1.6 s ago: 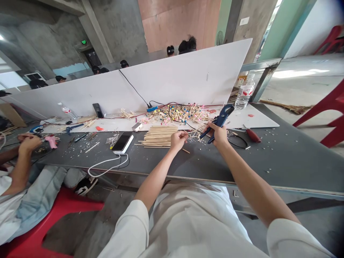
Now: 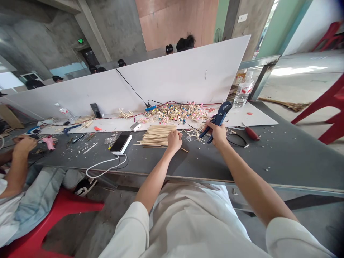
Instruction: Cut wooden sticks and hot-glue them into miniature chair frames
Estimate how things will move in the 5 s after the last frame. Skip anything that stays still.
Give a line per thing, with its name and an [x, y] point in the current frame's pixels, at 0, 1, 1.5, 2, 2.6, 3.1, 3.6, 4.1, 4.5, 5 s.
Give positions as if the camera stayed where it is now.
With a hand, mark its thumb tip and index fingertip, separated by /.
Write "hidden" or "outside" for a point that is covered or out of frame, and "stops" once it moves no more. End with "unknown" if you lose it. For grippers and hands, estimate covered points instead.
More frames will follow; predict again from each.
blue hand cutter: [218, 119] [206, 124] [204, 124] [205, 124] [204, 124] [205, 124] [205, 125] [207, 123] [201, 125] [198, 125]
thin wooden stick: [183, 130] [190, 132] [192, 136] [192, 136] [192, 136] [193, 137] [192, 136] [188, 133] stops
left hand: [179, 135]/[181, 137] [191, 134]/[190, 135] [194, 136]/[192, 138] [194, 135]/[191, 140] [194, 137]/[191, 141] [194, 137]/[191, 141] [195, 138]/[192, 142] [191, 134]/[189, 137] stops
right hand: [206, 121]/[209, 124] [196, 128]/[200, 129] [194, 129]/[198, 130] [195, 128]/[198, 129] [195, 128]/[198, 129] [195, 128]/[199, 130] [195, 128]/[199, 130] [199, 124]/[203, 130] [199, 123]/[203, 133] [198, 125]/[202, 135]

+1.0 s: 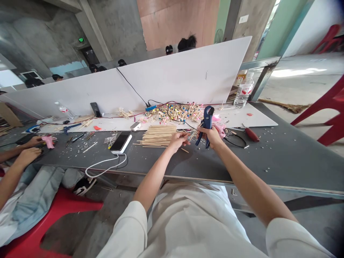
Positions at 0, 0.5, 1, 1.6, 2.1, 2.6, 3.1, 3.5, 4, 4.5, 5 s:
blue hand cutter: [206, 124] [204, 125] [205, 125] [205, 125] [205, 125] [205, 125] [207, 123] [201, 125] [198, 126] [192, 131] [193, 133]
right hand: [196, 128]/[200, 129] [194, 130]/[198, 130] [195, 129]/[198, 130] [195, 129]/[198, 130] [195, 128]/[199, 130] [195, 128]/[199, 131] [199, 125]/[203, 130] [199, 124]/[203, 134] [198, 125]/[202, 135] [193, 134]/[198, 140] [192, 136]/[198, 140]

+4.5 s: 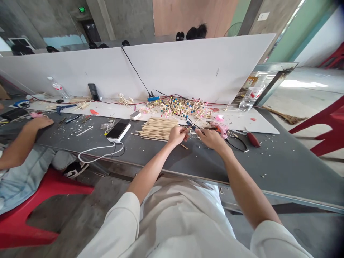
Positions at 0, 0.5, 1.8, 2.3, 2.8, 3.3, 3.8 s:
right hand: [196, 131]/[199, 138] [194, 133]/[199, 138] [195, 138]/[200, 139] [196, 136]/[201, 139] [196, 136]/[199, 138] stops

